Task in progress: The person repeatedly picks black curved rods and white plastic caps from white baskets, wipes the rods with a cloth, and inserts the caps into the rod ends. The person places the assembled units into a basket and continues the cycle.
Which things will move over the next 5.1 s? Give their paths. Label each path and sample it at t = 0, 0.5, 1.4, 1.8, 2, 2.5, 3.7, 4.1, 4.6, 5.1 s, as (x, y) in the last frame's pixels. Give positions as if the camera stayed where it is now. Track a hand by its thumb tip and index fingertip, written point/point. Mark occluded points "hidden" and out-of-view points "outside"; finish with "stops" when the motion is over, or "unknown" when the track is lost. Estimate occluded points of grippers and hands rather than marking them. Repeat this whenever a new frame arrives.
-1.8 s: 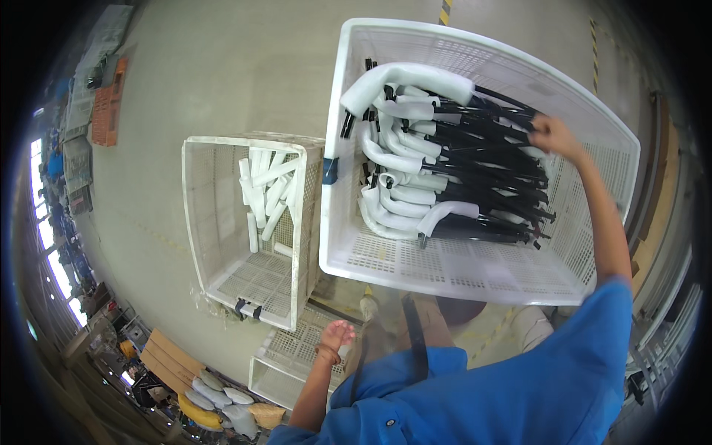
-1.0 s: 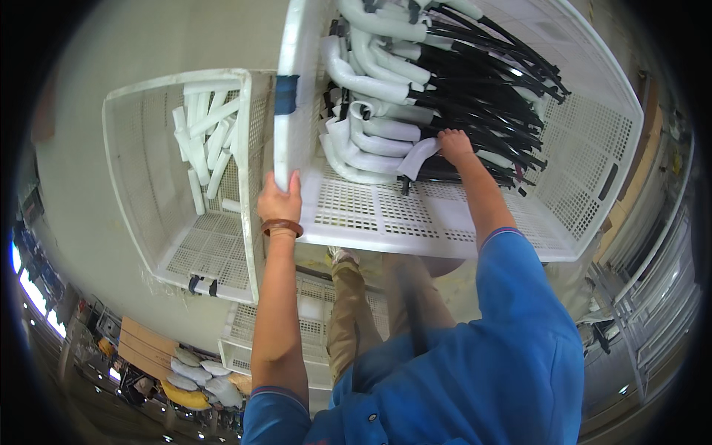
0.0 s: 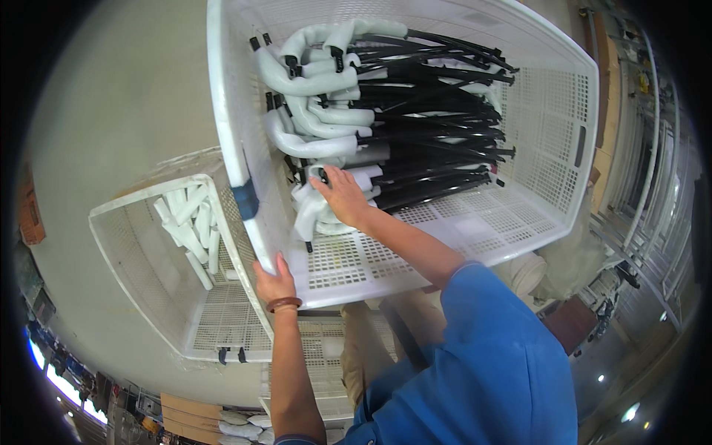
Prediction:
black curved rod with white sleeve: (406, 31) (397, 29) (355, 32) (352, 45) (352, 45) hidden hidden hidden hidden hidden
bundle of black curved rods: hidden hidden hidden hidden hidden (339, 390) (339, 338) (337, 337) (337, 343) (332, 342)
left hand: (280, 253)/(263, 259) (282, 257)/(267, 264) (281, 250)/(264, 256) (290, 266)/(264, 258) (319, 316)/(309, 311) (384, 400)/(384, 399) (357, 337)/(360, 341) (353, 337)/(359, 329) (352, 344)/(360, 333) (355, 337)/(360, 328)
right hand: (327, 193)/(311, 182) (324, 46)/(336, 34) (270, 76)/(280, 44) (406, 277)/(395, 272) (413, 322)/(407, 317) (328, 399)/(321, 395) (352, 321)/(353, 320) (355, 326)/(355, 319) (347, 334)/(350, 328) (342, 335)/(343, 331)

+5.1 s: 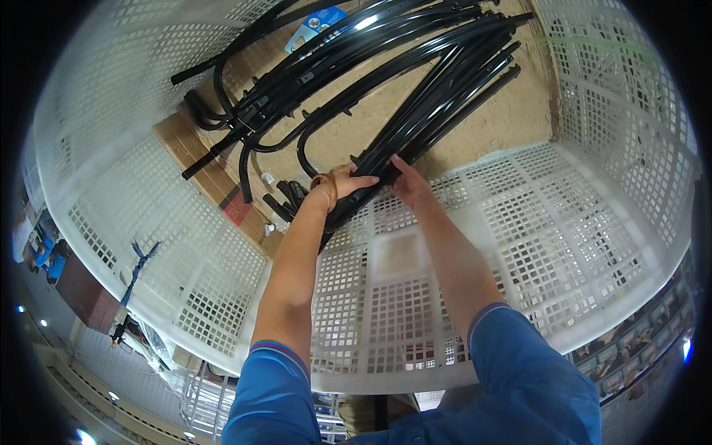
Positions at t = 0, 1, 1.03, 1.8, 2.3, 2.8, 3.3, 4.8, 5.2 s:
bundle of black curved rods: (409, 131) (457, 416) (452, 436) hidden (602, 385) (602, 290) (583, 282) (563, 329) (563, 329)
black foam grip tube: hidden hidden hidden hidden hidden hidden hidden (421, 333) (408, 294)
left hand: (372, 181)/(356, 173) outside/(382, 417) outside/(380, 428) outside (581, 419)/(580, 404) (591, 313)/(582, 299) (553, 317)/(557, 291) (506, 385)/(507, 385) (510, 416)/(510, 405)
right hand: (393, 155)/(389, 152) (410, 397)/(379, 372) (411, 413)/(380, 387) unknown

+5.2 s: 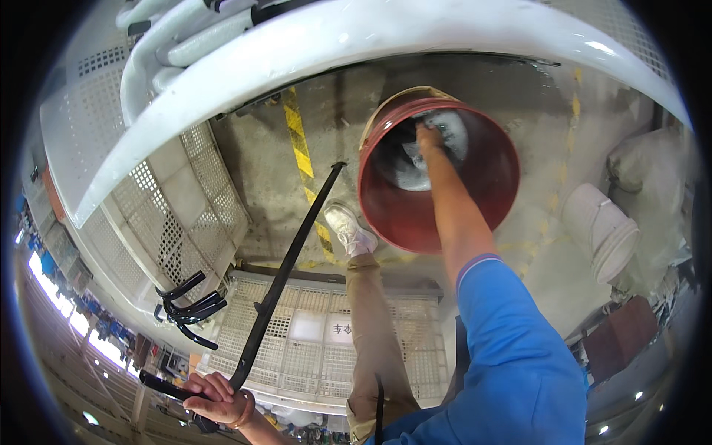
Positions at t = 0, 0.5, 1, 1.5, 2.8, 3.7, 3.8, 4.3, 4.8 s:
black curved rod: (258, 328) (265, 343) outside hidden hidden hidden hidden hidden hidden
black foam grip tube: (423, 133) (458, 202) hidden hidden hidden hidden hidden hidden hidden
left hand: (184, 403)/(199, 386) (232, 351)/(217, 342) outside unknown
right hand: (416, 122)/(425, 127) (439, 180)/(442, 160) (594, 424)/(633, 422) unknown

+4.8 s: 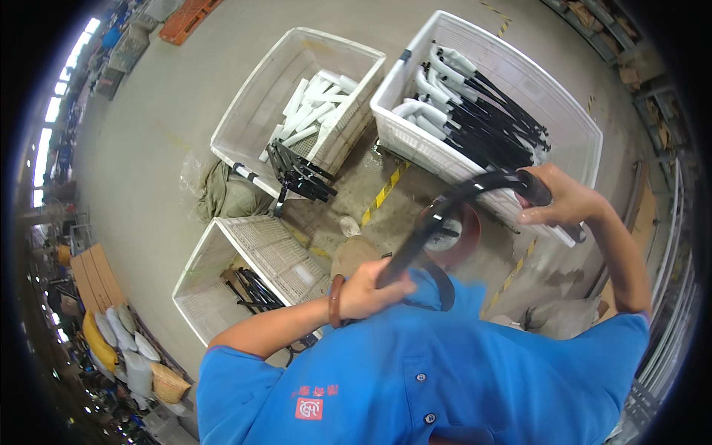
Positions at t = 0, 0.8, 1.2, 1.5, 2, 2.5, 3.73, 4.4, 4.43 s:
black curved rod: (395, 267) (241, 228) (224, 214) (241, 266) (322, 309) (304, 298) (234, 200) (231, 166) (232, 168)
black foam grip tube: (538, 195) (264, 143) (209, 152) (217, 229) (277, 297) (260, 286) (229, 182) hidden hidden
white foam sleeve: hidden hidden hidden (356, 126) (356, 126) (344, 147) (217, 100) (241, 86) (237, 91)
left hand: (412, 288)/(407, 286) (268, 214)/(268, 213) (238, 197)/(240, 210) (244, 250)/(247, 258) (316, 281)/(319, 285) (298, 275)/(298, 277) (247, 185)/(248, 193) (262, 149)/(255, 163) (264, 152)/(257, 163)
right hand: (519, 222)/(519, 199) (263, 157)/(255, 154) (224, 130)/(207, 124) (322, 103)/(322, 101) (329, 148)/(316, 148) (341, 149)/(338, 148) (205, 119)/(206, 120) (254, 80)/(240, 76) (251, 86)/(239, 82)

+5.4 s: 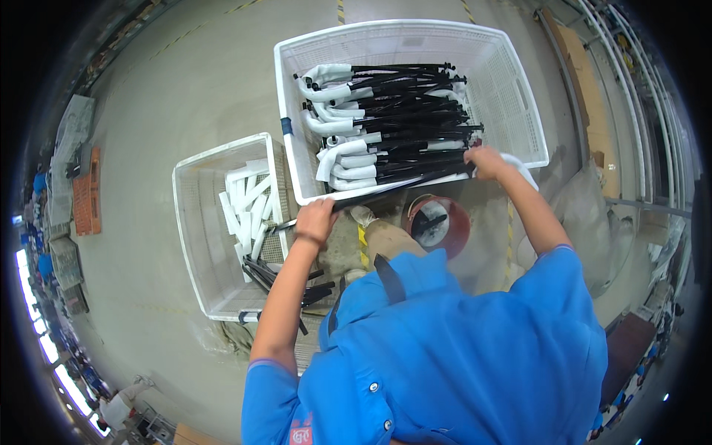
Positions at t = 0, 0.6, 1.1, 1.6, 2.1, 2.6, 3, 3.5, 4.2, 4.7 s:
black curved rod: (400, 187) (396, 174) hidden hidden hidden (414, 174) (414, 174) (414, 174) hidden hidden
white foam sleeve: (512, 164) (454, 157) hidden hidden hidden (462, 162) (462, 162) (462, 162) hidden hidden
black curved rod: hidden hidden (284, 285) (278, 300) (376, 358) (371, 261) (362, 271) (362, 269) (412, 293) (459, 302)
black foam grip tube: hidden hidden hidden hidden hidden (439, 222) (433, 224) (440, 235) (513, 237) (536, 253)
left hand: (337, 215)/(330, 206) (329, 243)/(324, 235) (352, 335)/(352, 333) (353, 359)/(351, 359) (420, 365)/(418, 351) (376, 256)/(372, 256) (353, 274)/(349, 280) (354, 267)/(347, 268) (422, 293)/(408, 297) (474, 302)/(458, 303)
right hand: (477, 173)/(469, 164) (429, 172)/(421, 167) (314, 284)/(311, 280) (304, 301)/(312, 290) (447, 400)/(469, 374) (453, 233)/(453, 226) (423, 229)/(431, 229) (438, 231)/(437, 234) (518, 249)/(516, 230) (538, 259)/(539, 251)

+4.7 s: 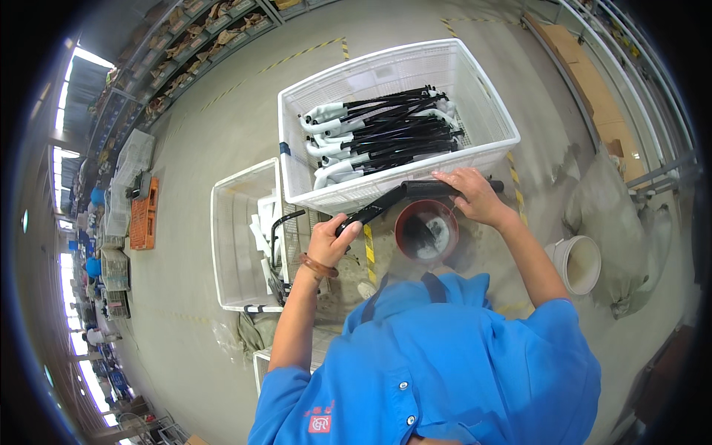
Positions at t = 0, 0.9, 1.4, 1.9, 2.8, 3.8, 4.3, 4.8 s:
black curved rod: (343, 226) (375, 254) (348, 224) (328, 273) (322, 325) (296, 358) (315, 341) (308, 339)
black foam grip tube: (451, 188) (439, 226) (413, 174) (376, 155) (289, 236) (269, 353) (296, 348) (285, 355)
black curved rod: (275, 228) (275, 228) (275, 228) (275, 228) (275, 228) (276, 254) (294, 277) (294, 277)
white foam sleeve: hidden hidden hidden hidden hidden (255, 246) (268, 252) (301, 262)
left hand: (358, 226)/(348, 232) (391, 259)/(370, 260) (367, 238)/(356, 224) (337, 284)/(345, 283) (324, 302)/(324, 305) (295, 348)/(297, 352) (317, 334)/(318, 340) (310, 333)/(312, 339)
right hand: (457, 196)/(434, 174) (444, 245)/(431, 234) (384, 201)/(380, 186) (366, 172)/(362, 153) (298, 279)/(290, 277) (291, 250)/(290, 245) (287, 247)/(281, 245) (311, 259)/(311, 254)

